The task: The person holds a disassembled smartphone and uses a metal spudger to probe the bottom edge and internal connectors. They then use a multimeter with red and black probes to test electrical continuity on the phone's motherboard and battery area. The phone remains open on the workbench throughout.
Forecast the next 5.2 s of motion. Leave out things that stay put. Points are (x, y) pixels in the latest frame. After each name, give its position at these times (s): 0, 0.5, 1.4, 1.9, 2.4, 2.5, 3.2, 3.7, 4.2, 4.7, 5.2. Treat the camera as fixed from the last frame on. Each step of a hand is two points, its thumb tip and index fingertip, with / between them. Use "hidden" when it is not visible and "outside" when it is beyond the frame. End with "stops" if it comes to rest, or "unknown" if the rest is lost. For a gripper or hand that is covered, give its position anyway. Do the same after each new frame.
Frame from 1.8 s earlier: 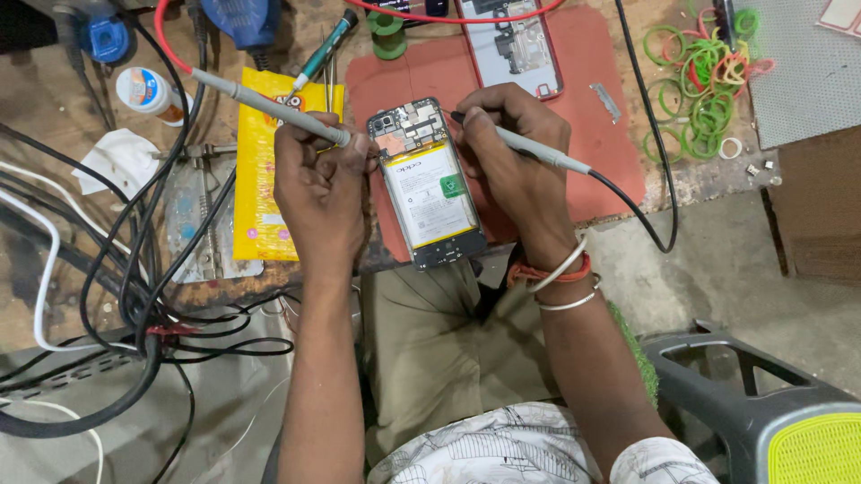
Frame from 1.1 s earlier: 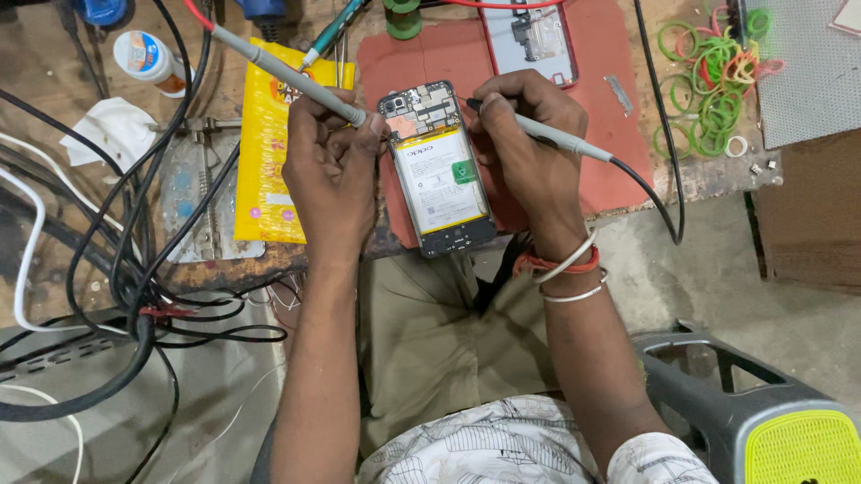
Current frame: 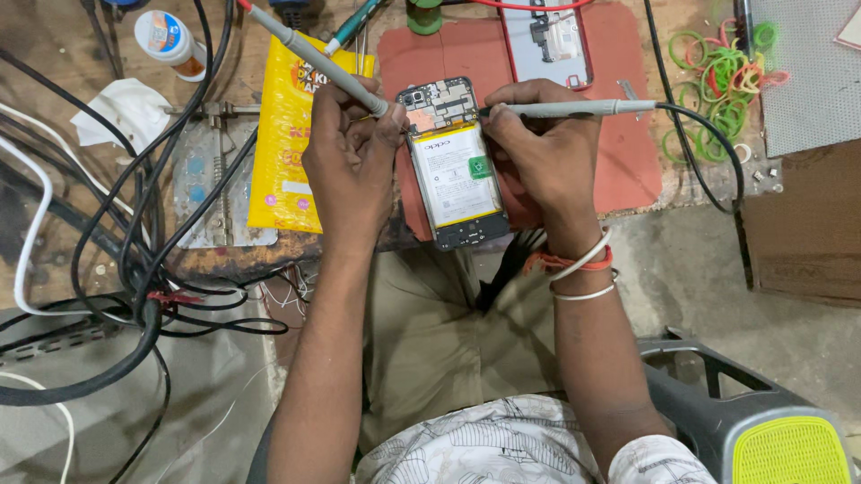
grey multimeter probe with red lead: (320, 62) (331, 64) (338, 62) (338, 62) (339, 61) stops
grey multimeter probe with black lead: (570, 108) (569, 107) (573, 107) (573, 107) (573, 107) (574, 107) (576, 111) (576, 119) stops
left hand: (399, 110)/(373, 88) (407, 112)/(377, 87) (409, 112)/(381, 87) (410, 112)/(382, 87) (409, 112)/(382, 88) (409, 113)/(382, 89) (414, 114)/(385, 86) (416, 112)/(391, 87) (420, 111)/(398, 87) stops
right hand: (496, 109)/(492, 105) (495, 110)/(491, 106) (500, 105)/(497, 105) (499, 105)/(498, 103) (500, 106)/(499, 103) (499, 107)/(498, 104) (500, 107)/(499, 106) (510, 116)/(506, 111) stops

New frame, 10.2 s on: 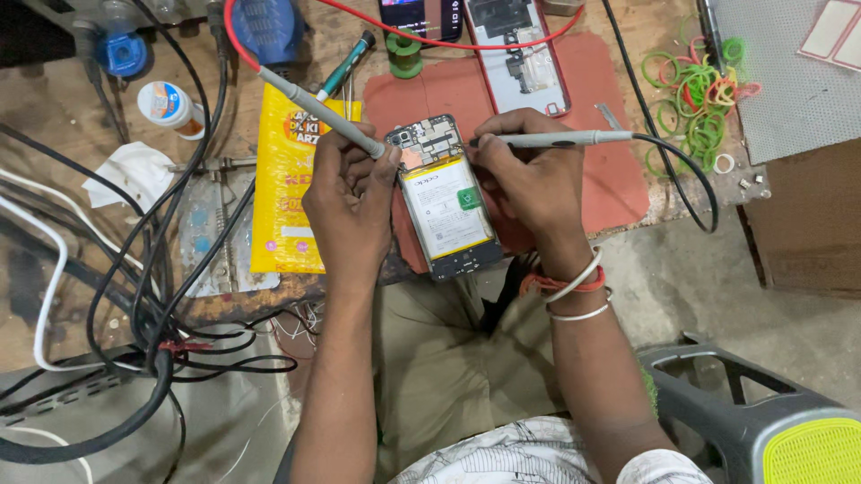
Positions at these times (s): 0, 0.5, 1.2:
grey multimeter probe with red lead: (323, 112) (333, 112) (353, 107)
right hand: (484, 138)/(482, 135) (494, 124)/(486, 132) (504, 116)/(495, 131)

